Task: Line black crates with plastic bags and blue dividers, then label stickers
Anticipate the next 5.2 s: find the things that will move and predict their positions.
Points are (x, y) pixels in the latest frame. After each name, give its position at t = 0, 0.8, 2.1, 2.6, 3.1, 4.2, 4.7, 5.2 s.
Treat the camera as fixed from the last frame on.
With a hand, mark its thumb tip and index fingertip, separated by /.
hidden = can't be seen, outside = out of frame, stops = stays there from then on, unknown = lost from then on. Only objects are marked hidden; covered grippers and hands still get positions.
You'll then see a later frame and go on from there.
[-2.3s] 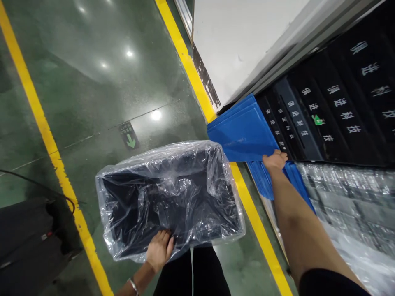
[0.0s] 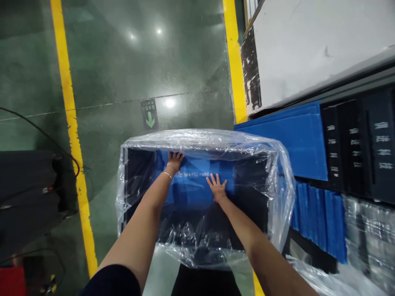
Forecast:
clear plastic liner bag: (202, 199) (201, 198) (187, 201) (165, 189) (145, 179) stops
black folding crate: hidden hidden hidden hidden hidden hidden outside (270, 266)
left hand: (179, 170)/(184, 155) (144, 164)/(142, 160) (162, 233)/(163, 234) unknown
right hand: (214, 199)/(206, 179) (256, 160)/(253, 153) (255, 235)/(246, 240) unknown

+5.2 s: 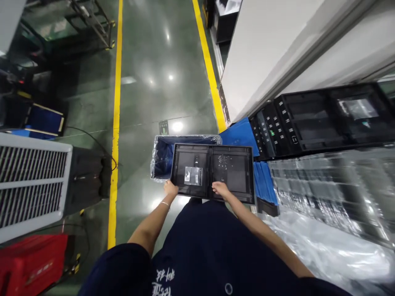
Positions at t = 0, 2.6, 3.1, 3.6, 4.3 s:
black folding crate: (213, 171) hidden (213, 172) (209, 173) (199, 169)
right hand: (212, 185)/(211, 186) outside unknown

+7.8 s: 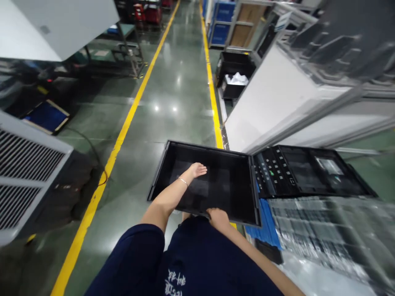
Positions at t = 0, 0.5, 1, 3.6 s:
left hand: (203, 166)/(207, 166) (208, 156)/(209, 154) (167, 173)/(154, 167) outside
right hand: (214, 217)/(210, 215) (211, 215)/(208, 213) (257, 196)/(257, 197) outside

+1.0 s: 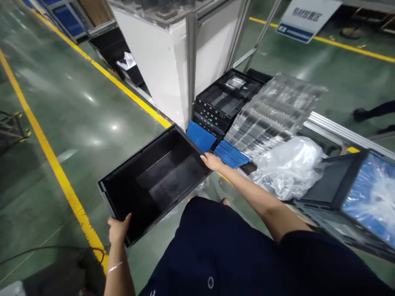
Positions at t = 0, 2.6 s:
left hand: (125, 210)/(110, 217) (290, 164)/(284, 165)
right hand: (202, 156)/(205, 155) outside

